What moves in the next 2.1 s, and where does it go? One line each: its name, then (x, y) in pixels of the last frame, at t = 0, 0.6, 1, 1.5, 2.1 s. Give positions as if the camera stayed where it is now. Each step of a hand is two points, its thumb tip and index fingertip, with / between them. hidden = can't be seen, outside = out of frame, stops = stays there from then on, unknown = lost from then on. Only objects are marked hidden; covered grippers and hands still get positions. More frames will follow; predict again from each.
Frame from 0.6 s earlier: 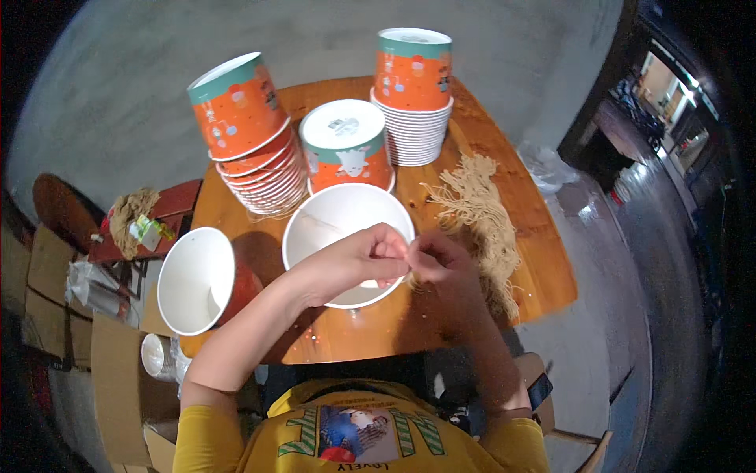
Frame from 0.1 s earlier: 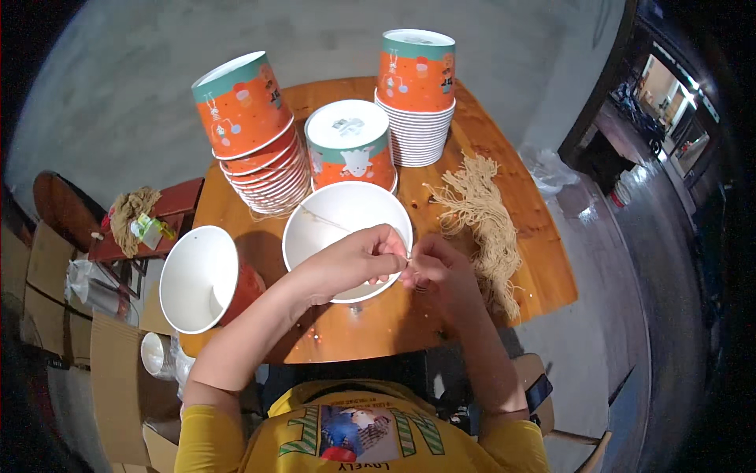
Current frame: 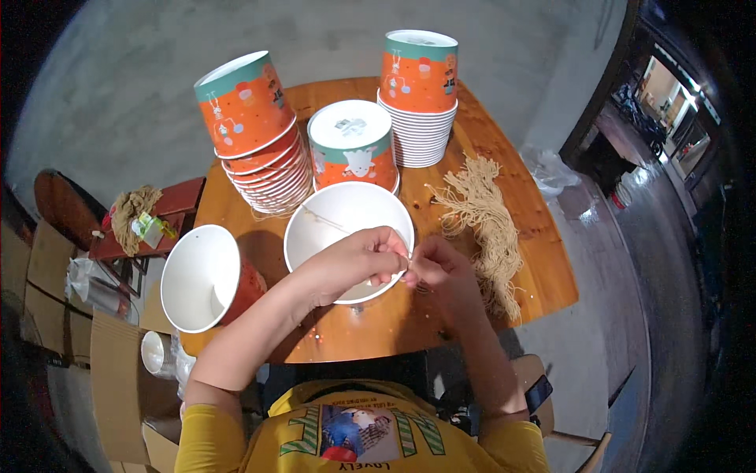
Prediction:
left hand: (404, 265)/(406, 258) (398, 262)/(402, 250) (400, 261)/(403, 250) (403, 250)/(400, 245) (401, 241)/(397, 240)
right hand: (414, 259)/(412, 260) (405, 281)/(405, 270) (401, 286)/(404, 279) (417, 259)/(420, 247) (407, 264)/(414, 255)

